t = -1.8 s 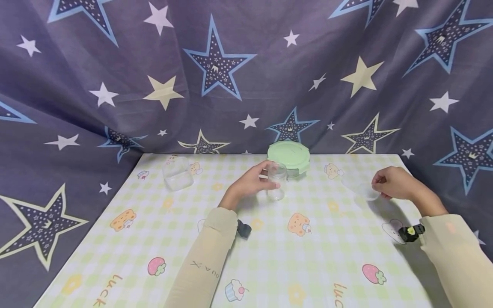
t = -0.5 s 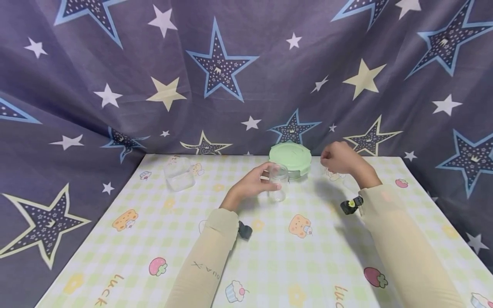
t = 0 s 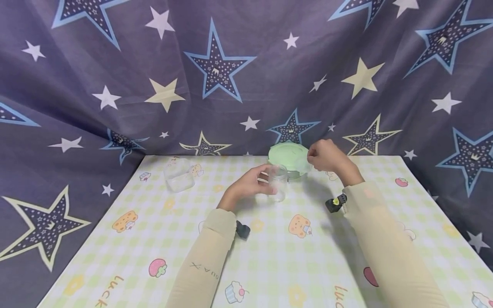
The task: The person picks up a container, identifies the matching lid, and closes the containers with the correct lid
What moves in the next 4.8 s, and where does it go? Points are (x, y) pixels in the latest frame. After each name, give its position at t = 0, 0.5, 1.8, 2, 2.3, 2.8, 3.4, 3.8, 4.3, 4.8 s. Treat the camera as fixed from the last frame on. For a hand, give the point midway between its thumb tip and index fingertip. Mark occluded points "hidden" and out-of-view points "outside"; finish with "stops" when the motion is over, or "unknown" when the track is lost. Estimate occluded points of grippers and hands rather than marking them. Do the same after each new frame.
small clear round lid: (303, 164) (295, 161) (278, 152) (277, 151) (278, 152) (278, 151) (278, 150) (276, 151) stops
left hand: (270, 178) (261, 170) (266, 146) (265, 146) (264, 146) (266, 148) (266, 151) (269, 153) (267, 152) (260, 154)
right hand: (302, 159) (294, 156) (279, 145) (277, 146) (276, 147) (278, 148) (277, 148) (271, 149) stops

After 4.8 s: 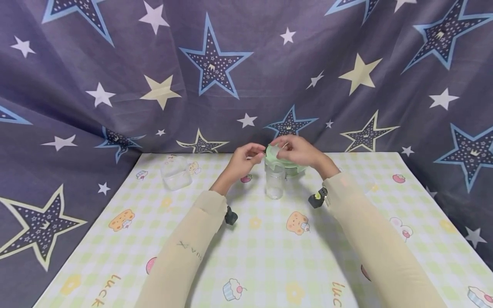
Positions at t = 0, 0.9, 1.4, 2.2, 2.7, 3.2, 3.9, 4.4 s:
small clear round lid: (274, 152) (277, 161) (277, 164) stops
left hand: (257, 152) (261, 168) (265, 174) (268, 175) stops
right hand: (269, 151) (269, 160) (266, 165) (264, 168) stops

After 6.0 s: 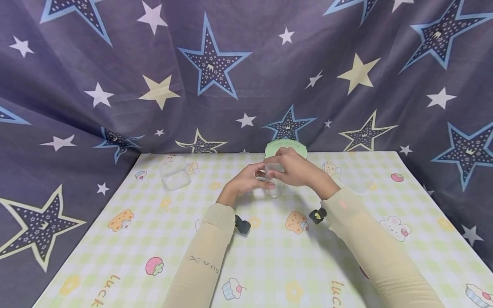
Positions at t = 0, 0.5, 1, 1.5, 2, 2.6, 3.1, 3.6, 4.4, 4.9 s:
small clear round jar: (273, 181) (273, 182) (268, 179) (258, 172) (255, 162) (252, 155) stops
small clear round lid: (273, 167) (273, 167) (269, 164) (258, 158) (254, 150) (251, 142) stops
left hand: (268, 179) (268, 178) (263, 176) (254, 170) (250, 160) (247, 151) (246, 150) (242, 151) (211, 150) (184, 152)
right hand: (259, 169) (258, 169) (258, 169) (254, 165) (250, 156) (249, 147) stops

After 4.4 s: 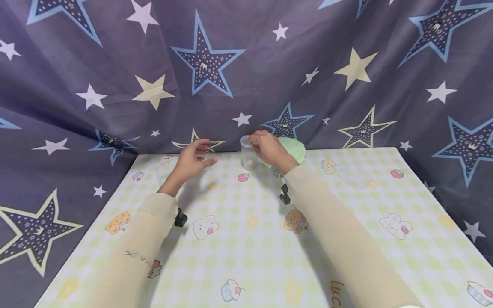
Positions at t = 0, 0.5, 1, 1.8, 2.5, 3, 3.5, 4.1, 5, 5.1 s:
clear square container: (169, 173) (169, 173) (169, 173) (171, 175) (172, 175) (172, 175) (182, 173) (195, 174) (224, 179) (226, 180)
left hand: (208, 150) (179, 152) (155, 163) (155, 173) (160, 173) (162, 173) (171, 170) (184, 171) (214, 176) (216, 176)

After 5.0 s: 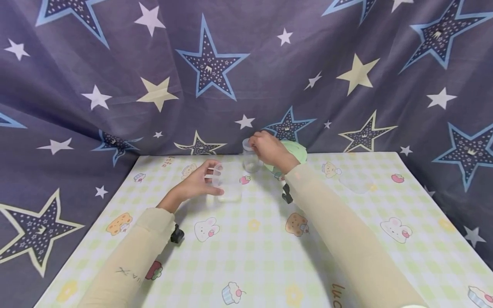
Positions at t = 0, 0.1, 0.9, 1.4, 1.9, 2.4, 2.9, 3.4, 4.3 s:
clear square container: (227, 181) (230, 181) (250, 184) (260, 186) (268, 190) (273, 193) (276, 195) (279, 198) (279, 198)
left hand: (216, 177) (218, 178) (238, 177) (247, 179) (255, 184) (260, 188) (263, 191) (266, 194) (265, 195)
right hand: (247, 147) (247, 147) (248, 147) (257, 148) (278, 153) (301, 154) (327, 162) (343, 165) (362, 174)

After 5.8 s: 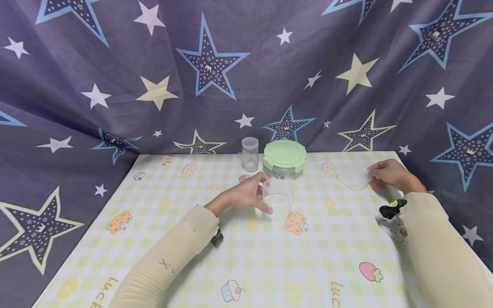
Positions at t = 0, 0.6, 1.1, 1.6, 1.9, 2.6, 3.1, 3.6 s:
clear square lid: (353, 176) (343, 160) (327, 155) (311, 151) (298, 151) (279, 160) stops
left hand: (264, 194) (265, 194) (264, 192) (259, 167) (258, 159) (259, 155) (258, 150) (258, 151)
right hand: (361, 172) (350, 155) (335, 149) (320, 148) (307, 149) (288, 158) (285, 162) (283, 163)

